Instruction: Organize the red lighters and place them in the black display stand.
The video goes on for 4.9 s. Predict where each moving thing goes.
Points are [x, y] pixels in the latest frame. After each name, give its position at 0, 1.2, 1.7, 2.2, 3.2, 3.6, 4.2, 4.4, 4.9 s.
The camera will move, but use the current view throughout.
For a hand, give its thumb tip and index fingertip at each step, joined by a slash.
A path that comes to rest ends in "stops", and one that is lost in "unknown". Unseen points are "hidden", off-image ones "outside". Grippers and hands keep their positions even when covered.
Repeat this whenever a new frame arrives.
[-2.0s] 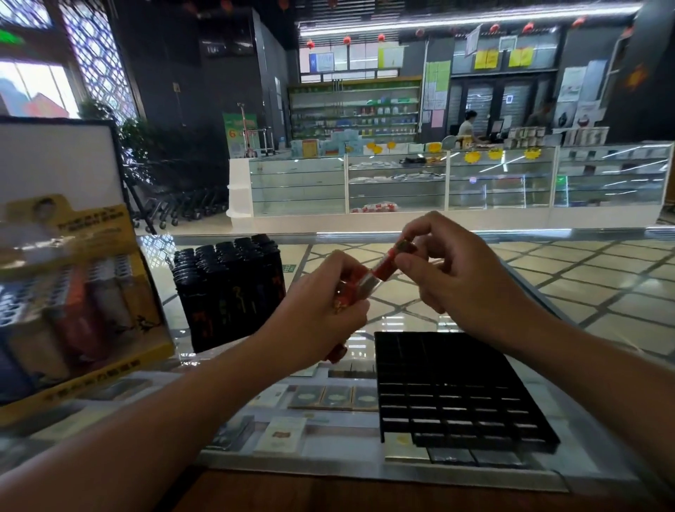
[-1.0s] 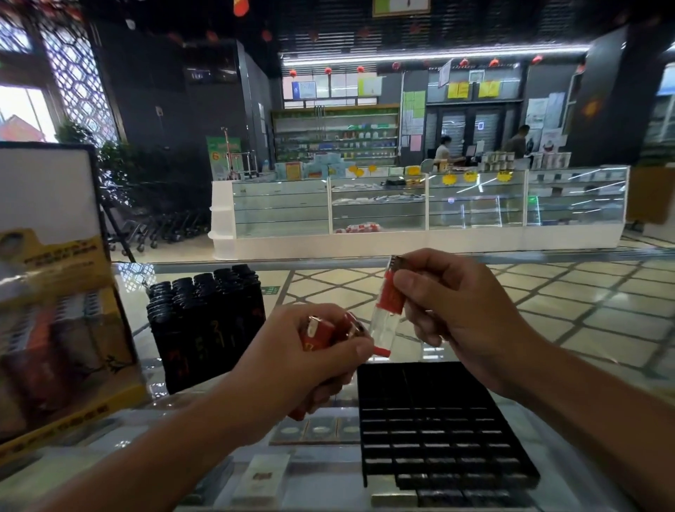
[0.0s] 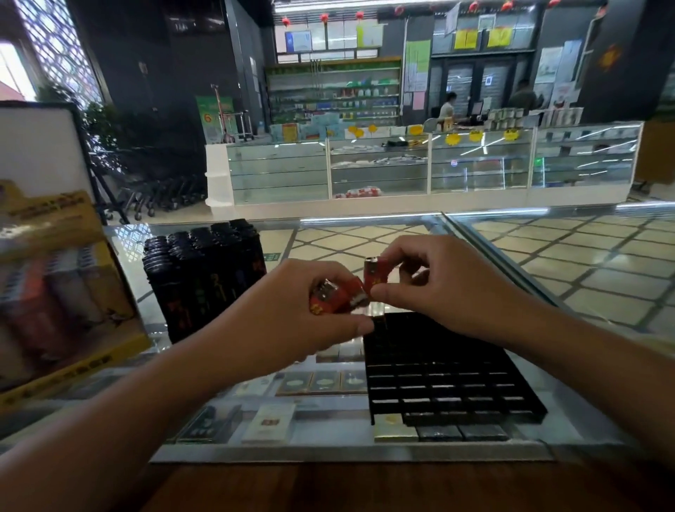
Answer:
red lighter with clear base: hidden [385, 242] [390, 232] [411, 269] [398, 284] stops
blue and white label lighter: hidden hidden hidden hidden hidden hidden [374, 244] [381, 253] [432, 258]
red lighter with clear base: [327, 298] [317, 284] [306, 271] [335, 322] [316, 276] [331, 289] [314, 274] [325, 284] [334, 327]
left hand: [376, 321]/[368, 307] [382, 293]/[387, 294] [357, 259]/[375, 280] [382, 354]/[377, 336] [351, 296]/[368, 230] [364, 311]/[378, 211] [362, 284]/[377, 269] [377, 287]/[387, 295] [386, 367]/[375, 344]
right hand: [370, 287]/[373, 270] [376, 240]/[369, 231] [381, 231]/[384, 230] [400, 260]/[415, 230] [387, 244]/[377, 252] [348, 283]/[346, 268] [394, 228]/[391, 222] [395, 228]/[391, 223] [445, 244]/[443, 225]

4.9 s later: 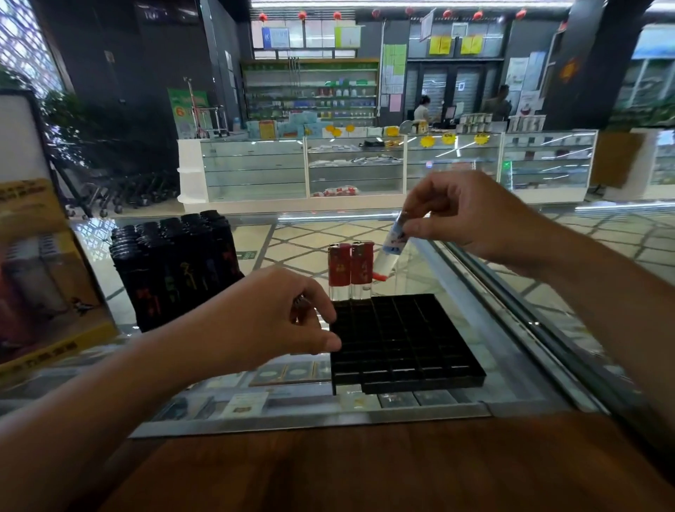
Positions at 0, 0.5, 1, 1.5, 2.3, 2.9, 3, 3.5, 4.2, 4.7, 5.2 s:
blue and white label lighter: [392, 246] [390, 261] [384, 269] stops
red lighter with clear base: [301, 309] [299, 310] [300, 297] [302, 280] [371, 210] [414, 263] [410, 266] [404, 270] [408, 266] stops
blue and white label lighter: [285, 318] [285, 318] [285, 318] [285, 318] [285, 318] [285, 318] [285, 318] [285, 318] [274, 314] [312, 210] [352, 200]
left hand: [347, 345]/[339, 325] [348, 342]/[340, 329] [348, 335]/[355, 287] [369, 332]/[361, 283] [318, 268]/[325, 238] [339, 351]/[343, 297] [338, 350]/[343, 297] [325, 357]/[338, 300] [267, 319]/[287, 307] [320, 254]/[298, 219] [339, 244]/[305, 204]
right hand: [404, 233]/[403, 216] [394, 244]/[396, 226] [381, 227]/[387, 209] [307, 271]/[315, 274] [397, 176]/[390, 165] [418, 234]/[421, 228] [412, 237]/[415, 232] [409, 253]/[410, 245] [314, 351]/[302, 327] [332, 234]/[338, 206] [369, 197]/[368, 181]

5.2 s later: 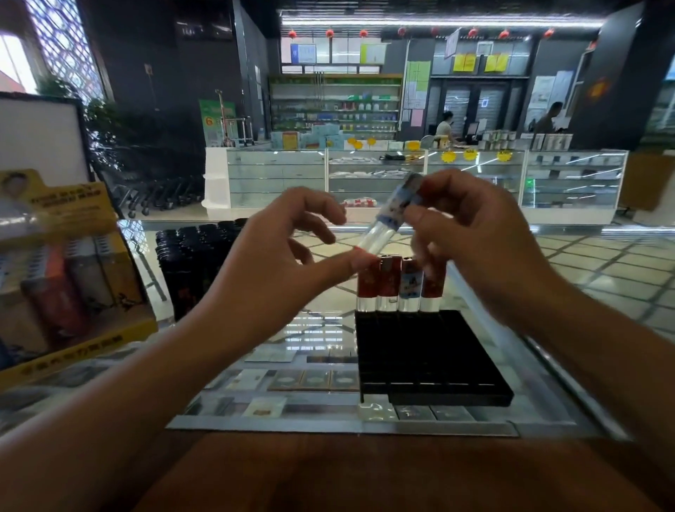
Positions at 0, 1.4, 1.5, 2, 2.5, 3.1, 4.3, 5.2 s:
blue and white label lighter: [389, 216] [412, 291] [412, 290] [413, 291] [421, 288] stops
black grid display stand: [426, 357] [426, 357] [426, 357] [426, 357] [426, 357] [428, 358] [463, 307] hidden
left hand: [376, 258]/[344, 218] [374, 355]/[369, 306] [373, 355]/[367, 305] [374, 356]/[366, 305] [376, 354]/[362, 310] [399, 420]/[364, 295] [481, 378]/[392, 276] unknown
right hand: [404, 214]/[404, 199] [416, 280]/[421, 254] [417, 275]/[427, 254] [413, 277]/[415, 262] [426, 303]/[432, 246] [434, 410]/[442, 282] [477, 361]/[506, 265] unknown

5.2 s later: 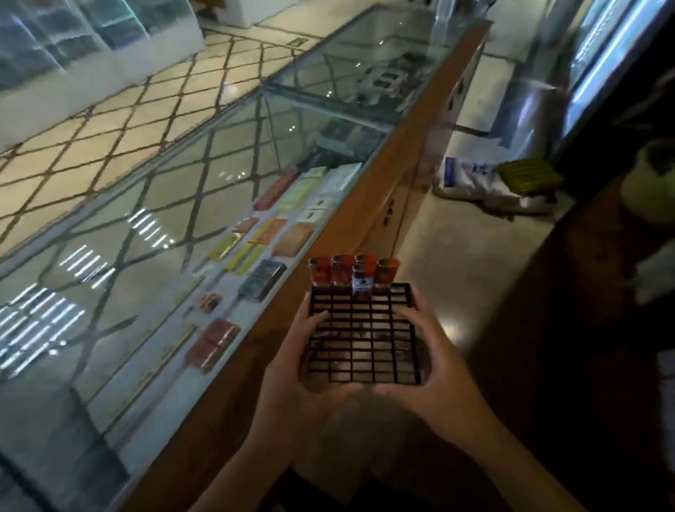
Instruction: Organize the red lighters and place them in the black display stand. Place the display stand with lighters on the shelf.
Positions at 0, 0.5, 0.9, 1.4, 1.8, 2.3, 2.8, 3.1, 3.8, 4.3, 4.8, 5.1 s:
black grid display stand: [362, 334] [513, 226] [575, 161] [666, 105] [660, 72] outside outside outside outside outside outside outside
left hand: [370, 386]/[334, 308] [501, 261]/[492, 207] [567, 172]/[565, 143] [658, 117]/outside [657, 74]/outside outside outside outside outside outside outside outside
right hand: [369, 393]/[390, 308] [512, 255]/[545, 204] [566, 176]/[596, 159] [652, 121]/outside [644, 89]/[670, 81] outside outside outside outside outside outside outside

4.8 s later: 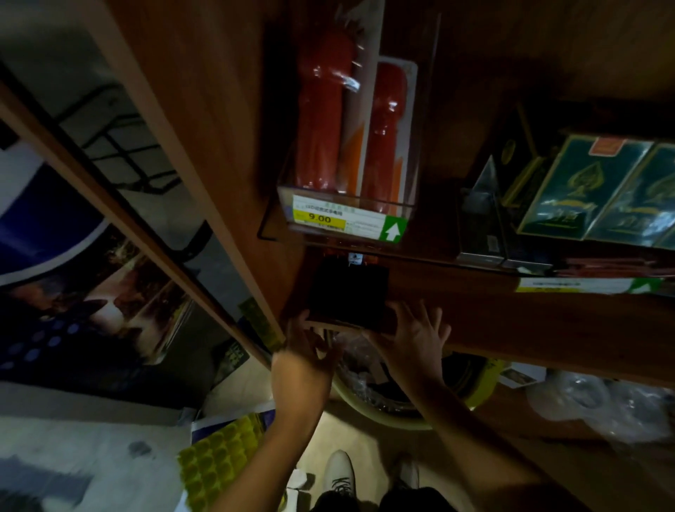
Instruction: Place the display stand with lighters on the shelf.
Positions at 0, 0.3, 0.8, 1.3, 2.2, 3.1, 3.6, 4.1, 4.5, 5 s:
black grid display stand: [349, 293] [337, 284] [337, 284] hidden hidden hidden hidden hidden hidden hidden
left hand: [338, 342]/[312, 317] [341, 389]/[324, 369] [422, 449]/[425, 394] outside unknown
right hand: [365, 328]/[389, 306] [357, 321]/[379, 295] [495, 428]/[512, 379] outside unknown

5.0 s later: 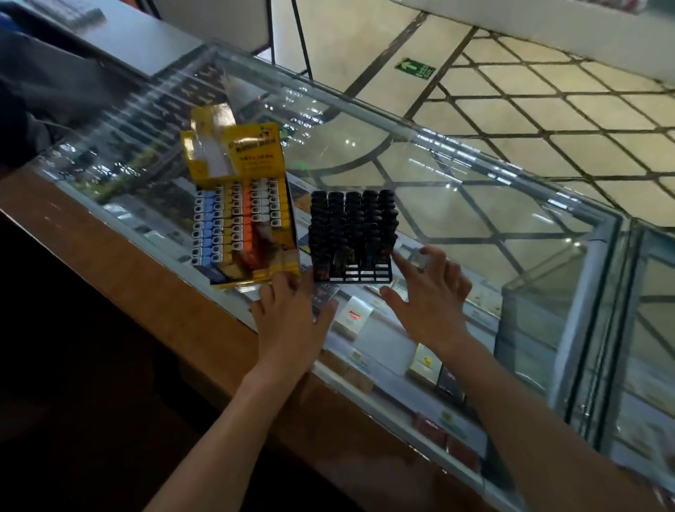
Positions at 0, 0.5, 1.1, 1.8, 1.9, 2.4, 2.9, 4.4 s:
tray of black lighters: [352, 235] [377, 261] [580, 443] outside outside outside outside outside
left hand: [332, 296]/[309, 266] [342, 324]/[332, 289] [507, 508]/[490, 447] outside outside outside outside outside
right hand: [383, 287]/[394, 250] [398, 325]/[412, 280] outside/[587, 465] outside outside outside outside outside

